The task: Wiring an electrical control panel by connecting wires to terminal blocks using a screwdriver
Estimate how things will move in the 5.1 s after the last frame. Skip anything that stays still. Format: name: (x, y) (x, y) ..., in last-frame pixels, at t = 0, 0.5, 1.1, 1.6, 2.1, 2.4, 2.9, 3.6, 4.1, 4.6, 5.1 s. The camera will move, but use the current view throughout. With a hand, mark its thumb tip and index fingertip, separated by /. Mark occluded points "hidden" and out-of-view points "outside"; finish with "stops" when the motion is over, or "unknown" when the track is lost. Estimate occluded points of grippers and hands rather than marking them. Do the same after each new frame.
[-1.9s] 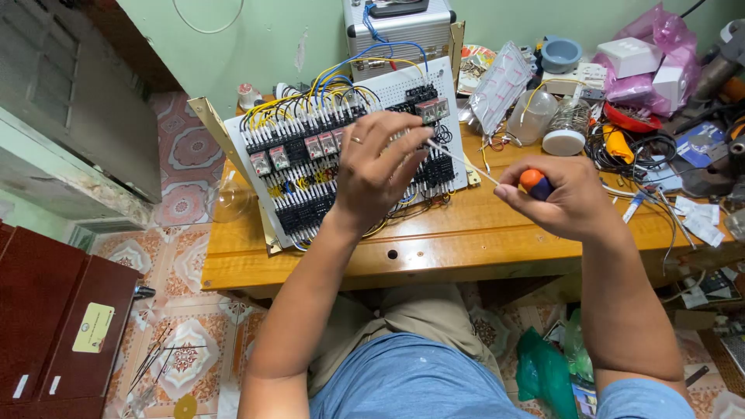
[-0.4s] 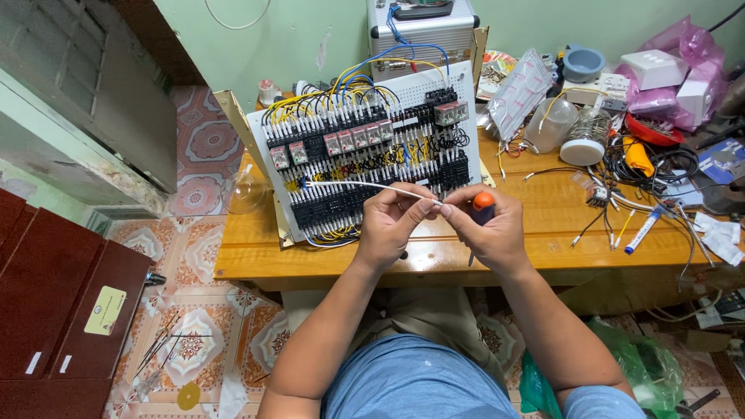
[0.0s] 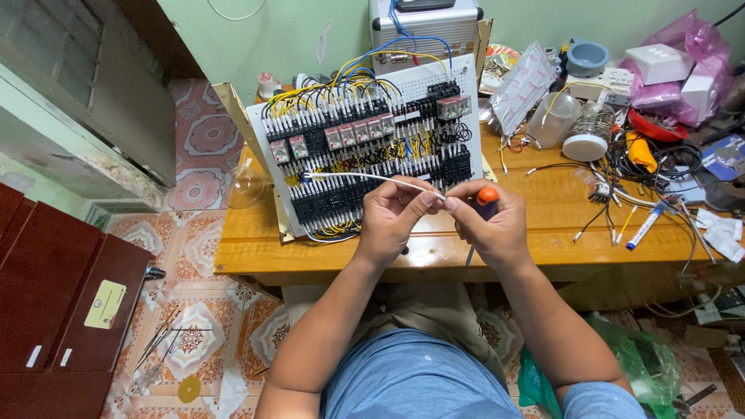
orange and blue screwdriver: (484, 207) (485, 207) (515, 223) (458, 128) (404, 111) (392, 117) (385, 114) (382, 110) (378, 110) (374, 115) (376, 116)
short white wire: (378, 177) (377, 162) (344, 32) (353, 18) (355, 20) (358, 19) (357, 19) (361, 21) (359, 21) (374, 30) (374, 32)
left hand: (435, 192)/(435, 185) (432, 185)/(432, 179) (370, 77)/(368, 79) (368, 77)/(370, 83) (366, 83)/(370, 84) (376, 84)/(370, 87) (367, 85)/(369, 85) (369, 85)/(370, 86) (365, 86)/(369, 85) (374, 88)/(369, 88) (374, 86)/(369, 87)
right hand: (447, 201)/(449, 194) (451, 201)/(454, 191) (484, 233)/(479, 221) (456, 147)/(470, 125) (404, 122)/(411, 105) (389, 130)/(388, 112) (394, 122)/(380, 105) (387, 115)/(386, 109) (384, 116)/(382, 113) (380, 128)/(377, 115) (396, 129)/(375, 122)

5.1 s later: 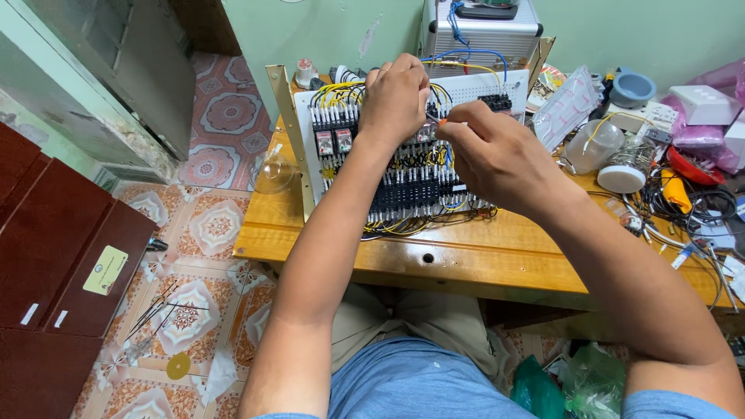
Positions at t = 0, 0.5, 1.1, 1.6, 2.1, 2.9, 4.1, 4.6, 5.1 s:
short white wire: (440, 35) (445, 33) (430, 43) (426, 41) (430, 42) (432, 41) (428, 46) stops
right hand: (461, 139)/(443, 129) (462, 142)/(446, 129) (464, 140)/(448, 130) (437, 139)/(446, 125) (447, 131)/(454, 121) (451, 126)/(454, 120) (466, 133)/(447, 121) (461, 116)/(456, 113) (461, 119)/(457, 117)

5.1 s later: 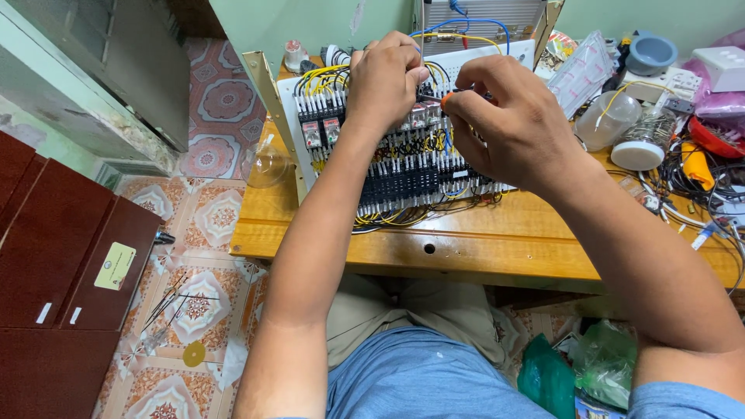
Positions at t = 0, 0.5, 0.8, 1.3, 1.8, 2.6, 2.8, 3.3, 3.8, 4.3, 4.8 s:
orange and blue screwdriver: (447, 101) (448, 101) (447, 101) (510, 76) (574, 112) (462, 76) (462, 77) (467, 125) (472, 111) (480, 112) hidden
short white wire: (423, 23) (428, 25) (425, 23) (428, 7) outside (445, 7) (446, 4) (439, 3) (436, 8) (434, 16) (434, 16)
right hand: (457, 106)/(452, 103) (458, 109)/(453, 105) (470, 119)/(450, 110) (529, 59)/(529, 65) (602, 104)/(608, 95) (471, 72)/(471, 80) (466, 76)/(468, 80) (442, 159)/(428, 116) (472, 135)/(468, 86) (451, 124)/(449, 106) (469, 123)/(444, 89)

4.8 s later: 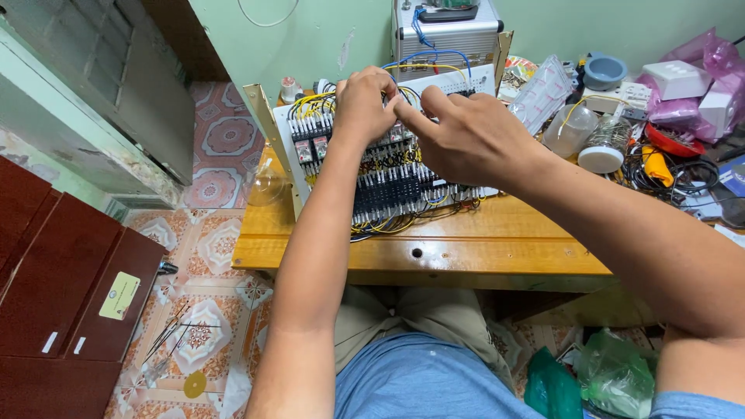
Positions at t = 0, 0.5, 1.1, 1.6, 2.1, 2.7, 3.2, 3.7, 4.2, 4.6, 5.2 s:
orange and blue screwdriver: hidden hidden hidden hidden hidden (420, 110) (505, 188) (497, 223) (491, 226) stops
short white wire: (398, 49) (398, 50) (397, 51) (396, 49) (397, 50) (397, 48) (408, 43) (441, 34) (455, 68) (447, 79) (439, 82)
left hand: (398, 98)/(393, 102) (398, 97)/(392, 102) (397, 97)/(392, 103) (396, 98)/(393, 102) (399, 97)/(392, 103) (399, 98)/(392, 103) (401, 85)/(402, 63) (407, 59)/(446, 19) (421, 66)/(453, 66) (456, 87)/(449, 87) (446, 96)/(442, 90)
right hand: (425, 130)/(401, 103) (405, 137)/(406, 110) (411, 124)/(398, 107) (416, 134)/(404, 102) (402, 121)/(410, 117) (421, 104)/(439, 108) (524, 184)/(528, 177) (513, 219)/(516, 217) (505, 222)/(509, 220) stops

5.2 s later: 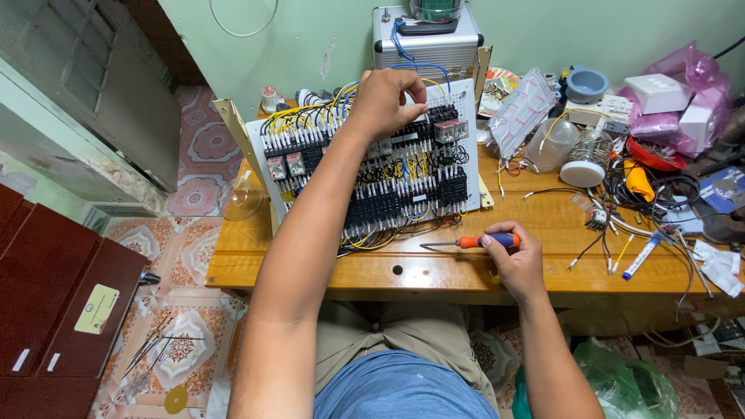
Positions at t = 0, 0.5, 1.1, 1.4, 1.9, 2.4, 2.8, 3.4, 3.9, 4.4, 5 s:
orange and blue screwdriver: (471, 242) (471, 242) (471, 242) (471, 242) (471, 242) (472, 242) (471, 242) (469, 242) (481, 231) (483, 156) (457, 145)
short white wire: (419, 95) (421, 97) (428, 97) (428, 97) (414, 93) (403, 82) (407, 81) (418, 85) stops
left hand: (426, 110)/(422, 105) (430, 110)/(426, 105) (437, 104)/(425, 107) (438, 107)/(423, 106) (423, 98)/(417, 101) (408, 94)/(400, 91) (412, 103)/(409, 85) (430, 105)/(426, 96) (428, 111)/(425, 92) stops
right hand: (484, 238)/(488, 236) (484, 239)/(488, 236) (483, 239)/(487, 237) (482, 239)/(486, 237) (483, 239)/(487, 236) (484, 239)/(487, 236) (483, 239)/(487, 235) (482, 240)/(486, 236) (499, 231)/(503, 227) (490, 164)/(501, 158) (456, 150)/(466, 147)

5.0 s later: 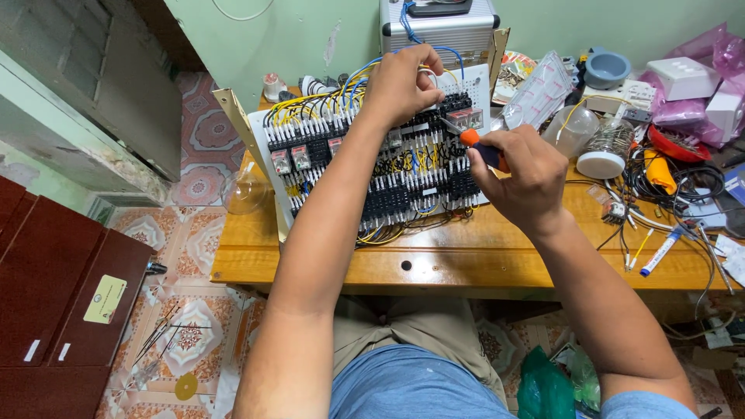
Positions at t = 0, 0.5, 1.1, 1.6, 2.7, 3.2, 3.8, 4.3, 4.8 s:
orange and blue screwdriver: (474, 141) (473, 142) (473, 141) (471, 139) (469, 135) (467, 122) (471, 111) (468, 130) (458, 123)
left hand: (441, 97)/(437, 77) (441, 97)/(436, 78) (441, 98)/(436, 78) (442, 105)/(437, 91) stops
right hand: (472, 146)/(483, 143) (471, 149)/(484, 145) (471, 148)/(482, 142) (469, 147)/(481, 141) (469, 144)/(477, 135) (468, 128)/(473, 118) (460, 110)/(472, 101) (471, 137)/(481, 129) (469, 126)/(465, 115)

